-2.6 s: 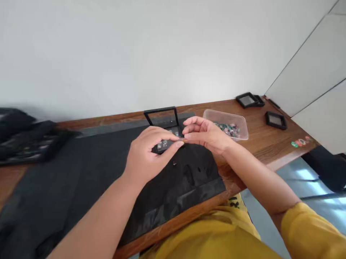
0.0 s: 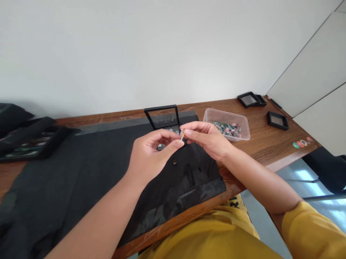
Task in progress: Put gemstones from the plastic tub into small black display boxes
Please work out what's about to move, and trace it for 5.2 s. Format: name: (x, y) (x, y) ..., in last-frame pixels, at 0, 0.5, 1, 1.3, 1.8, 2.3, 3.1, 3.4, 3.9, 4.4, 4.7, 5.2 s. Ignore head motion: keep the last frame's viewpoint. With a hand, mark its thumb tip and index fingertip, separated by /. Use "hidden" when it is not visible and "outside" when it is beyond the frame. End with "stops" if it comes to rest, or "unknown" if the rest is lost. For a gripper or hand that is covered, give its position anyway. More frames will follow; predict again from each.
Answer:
gold and silver gemstone: (182, 135) (182, 139) (178, 145) (178, 147) (178, 150) (181, 147) (183, 149) (183, 149) (182, 147) (182, 147) (182, 147) (164, 138)
left hand: (183, 139)/(178, 140) (189, 144)/(180, 142) (195, 150)/(176, 152) (196, 155)/(169, 161) (195, 163)/(164, 159) (195, 156)/(181, 141) (195, 154)/(183, 145) (195, 154)/(183, 145) (193, 152)/(182, 144) (192, 150)/(181, 143) (192, 151)/(182, 143) (176, 142)/(167, 135)
right hand: (182, 132)/(179, 130) (184, 134)/(180, 132) (179, 143)/(178, 140) (178, 147)/(176, 142) (178, 150)/(177, 143) (181, 145)/(183, 137) (184, 150)/(184, 137) (184, 149)/(184, 137) (183, 150)/(184, 137) (182, 149)/(183, 135) (181, 148)/(183, 136) (187, 128)/(191, 131)

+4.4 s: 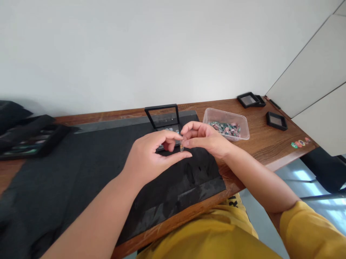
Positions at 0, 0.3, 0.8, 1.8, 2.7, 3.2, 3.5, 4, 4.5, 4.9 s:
gold and silver gemstone: (182, 146) (182, 146) (164, 137) hidden hidden hidden hidden hidden hidden hidden
pink gemstone with yellow spot: hidden hidden hidden hidden hidden hidden (182, 134) (181, 137) (183, 139) (184, 143)
left hand: (191, 149)/(181, 142) (191, 150)/(182, 143) (176, 141)/(166, 135) (176, 141)/(170, 136) (176, 142)/(167, 138) (176, 142)/(168, 138) (177, 144)/(168, 138) (184, 141)/(179, 130) (187, 145)/(184, 133) (192, 147)/(183, 138)
right hand: (182, 148)/(183, 135) (181, 147)/(183, 136) (187, 127)/(191, 131) (215, 128)/(214, 121) (218, 125)/(213, 119) (202, 118)/(204, 115) (183, 132)/(187, 130) (182, 135)/(188, 129) (184, 135)/(187, 126) (183, 137)/(182, 131)

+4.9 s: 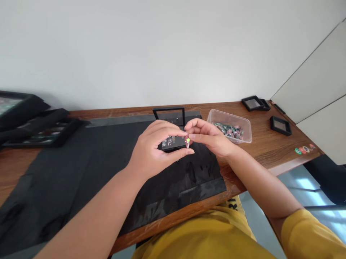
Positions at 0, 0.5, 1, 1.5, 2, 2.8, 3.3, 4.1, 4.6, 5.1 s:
pink gemstone with yellow spot: (188, 142) (188, 143) (188, 143) (188, 144) (188, 143) (176, 139) stops
left hand: (196, 146)/(187, 137) (193, 146)/(187, 138) (194, 146)/(187, 138) (194, 148)/(187, 138) (193, 146)/(188, 139) (181, 142)/(173, 140) (182, 142)/(174, 140) (182, 143)/(175, 141) (183, 143)/(174, 140) (183, 137)/(174, 137)
right hand: (187, 137)/(186, 130) (187, 144)/(186, 131) (187, 144)/(186, 132) (190, 144)/(187, 133) (191, 142)/(188, 130) (191, 132)/(192, 117) (191, 132)/(192, 116) (218, 112)/(221, 107) (221, 132)/(217, 124) (215, 133)/(214, 132)

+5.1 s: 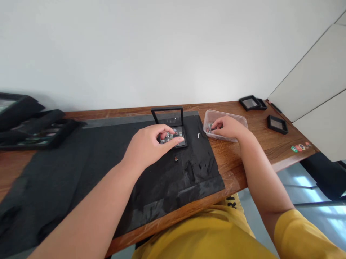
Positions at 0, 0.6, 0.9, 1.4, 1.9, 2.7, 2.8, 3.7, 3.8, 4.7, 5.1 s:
gray gemstone: hidden (202, 116) (188, 129) (187, 131) (185, 134) (179, 133) hidden hidden hidden hidden hidden
left hand: (181, 137)/(172, 137) (179, 133)/(176, 140) (188, 137)/(185, 132) (192, 141)/(186, 129) (189, 139)/(185, 131) (186, 137)/(180, 133) (186, 138)/(180, 134) (185, 142)/(180, 139) (185, 142)/(181, 138) (177, 130)/(173, 131) (169, 122)/(168, 127)
right hand: (213, 133)/(212, 131) (203, 117)/(203, 117) (188, 129)/(191, 132) (188, 134)/(190, 140) (187, 138)/(186, 142) (189, 133)/(185, 128) (196, 125)/(192, 118) (212, 113)/(213, 111) (211, 113)/(212, 111) (218, 131)/(213, 126) (213, 132)/(215, 132)

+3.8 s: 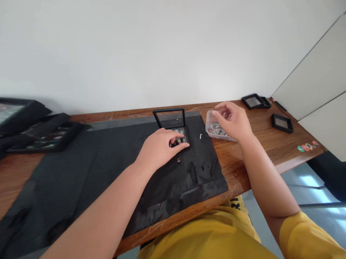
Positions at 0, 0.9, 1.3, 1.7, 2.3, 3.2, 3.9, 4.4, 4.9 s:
black hinged display box: (172, 129) (172, 129) (172, 129) (172, 129) (172, 131) (173, 137) stops
left hand: (188, 142)/(183, 139) (179, 131)/(175, 132) (171, 123)/(170, 128) (163, 119)/(140, 99) (158, 121)/(158, 107) (166, 132)/(165, 126) (177, 141)/(174, 129) (179, 146)/(171, 125) (180, 147)/(172, 125)
right hand: (214, 113)/(215, 111) (221, 131)/(216, 126) (216, 132)/(217, 131) (216, 130)/(217, 129) (218, 126)/(220, 129) (206, 120)/(207, 119) (185, 141)/(185, 141) (187, 144)/(185, 140) (188, 144)/(184, 135)

